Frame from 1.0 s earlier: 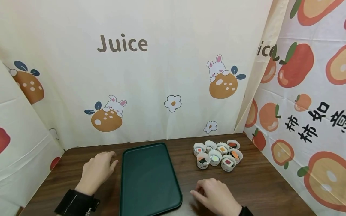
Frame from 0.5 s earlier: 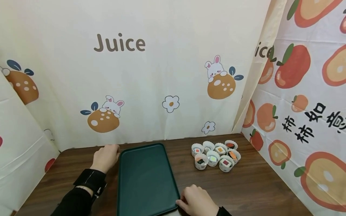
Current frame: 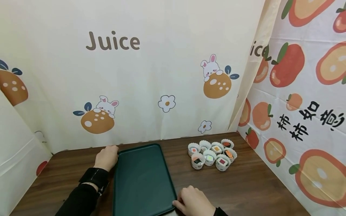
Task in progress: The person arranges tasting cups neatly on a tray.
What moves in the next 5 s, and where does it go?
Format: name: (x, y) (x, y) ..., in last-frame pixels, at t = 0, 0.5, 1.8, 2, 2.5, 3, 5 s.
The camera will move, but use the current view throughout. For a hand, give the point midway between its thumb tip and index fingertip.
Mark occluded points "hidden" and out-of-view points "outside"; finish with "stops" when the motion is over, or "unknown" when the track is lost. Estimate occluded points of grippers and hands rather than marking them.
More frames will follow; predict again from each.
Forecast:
dark green tray: (143, 179) (142, 179) (145, 184) (145, 185) (148, 187) (148, 187) (154, 189)
left hand: (116, 157) (113, 157) (97, 183) (96, 190) (97, 202) (103, 192) outside
right hand: (176, 209) (176, 208) (190, 185) (190, 182) (191, 179) (192, 200) (192, 193)

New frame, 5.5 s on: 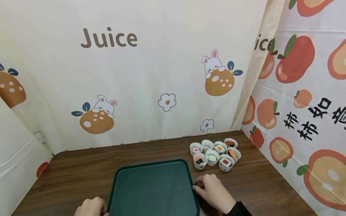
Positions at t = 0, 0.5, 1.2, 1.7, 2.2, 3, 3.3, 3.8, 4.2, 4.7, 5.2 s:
right hand: (194, 188) (204, 167) (205, 168) (204, 167) (200, 160) (196, 164) (196, 164) (196, 165) (197, 161) (195, 160) (192, 159)

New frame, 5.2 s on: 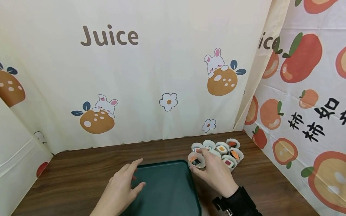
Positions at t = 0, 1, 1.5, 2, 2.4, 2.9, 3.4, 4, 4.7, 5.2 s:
paper cup with seaweed-banded nigiri: (196, 161) (190, 165) (186, 169) (182, 172) (179, 176) (175, 181) (173, 181) (167, 180) (163, 180) (162, 182)
left hand: (144, 175) (158, 173) (162, 175) (165, 179) (167, 182) (168, 183) (169, 184) (165, 183) (167, 183) (169, 183)
right hand: (194, 160) (187, 166) (181, 169) (177, 173) (174, 177) (170, 182) stops

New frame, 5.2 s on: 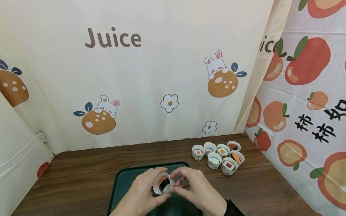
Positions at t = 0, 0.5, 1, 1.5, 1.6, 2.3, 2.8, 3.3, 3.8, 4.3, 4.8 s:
paper cup with seaweed-banded nigiri: (163, 184) (162, 184) (162, 186) (161, 187) (161, 187) (153, 182) (143, 177) (132, 175) (127, 176) stops
left hand: (170, 185) (171, 185) (171, 187) (170, 190) (170, 190) (160, 184) (148, 179) (138, 177) (134, 177) stops
right hand: (170, 185) (170, 188) (170, 192) (169, 193) (169, 194) (168, 194) (169, 194) stops

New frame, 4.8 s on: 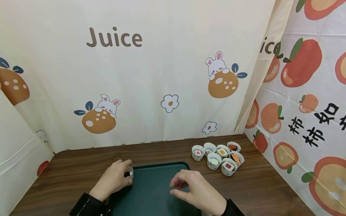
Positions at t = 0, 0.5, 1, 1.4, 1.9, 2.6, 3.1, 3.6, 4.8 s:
left hand: (132, 176) (132, 176) (131, 175) (131, 175) (133, 168) (139, 170) (140, 173) (141, 175) (141, 179)
right hand: (170, 193) (171, 192) (171, 191) (171, 191) (172, 189) (178, 171) (190, 154) (192, 153) (191, 156)

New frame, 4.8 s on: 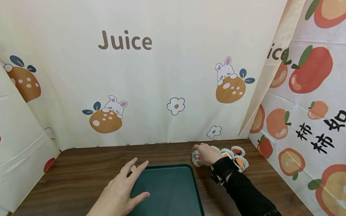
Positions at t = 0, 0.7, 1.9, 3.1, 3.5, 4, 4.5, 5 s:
paper cup with pink-centered sushi roll: (198, 158) (198, 157) (192, 162) (190, 172) (190, 174) (190, 175) (190, 174) (186, 177)
left hand: (148, 181) (148, 181) (149, 178) (152, 180) (155, 177) (163, 177) (172, 176) (176, 180)
right hand: (196, 159) (195, 159) (188, 162) (183, 172) (182, 174) (181, 175) (182, 175) (178, 177)

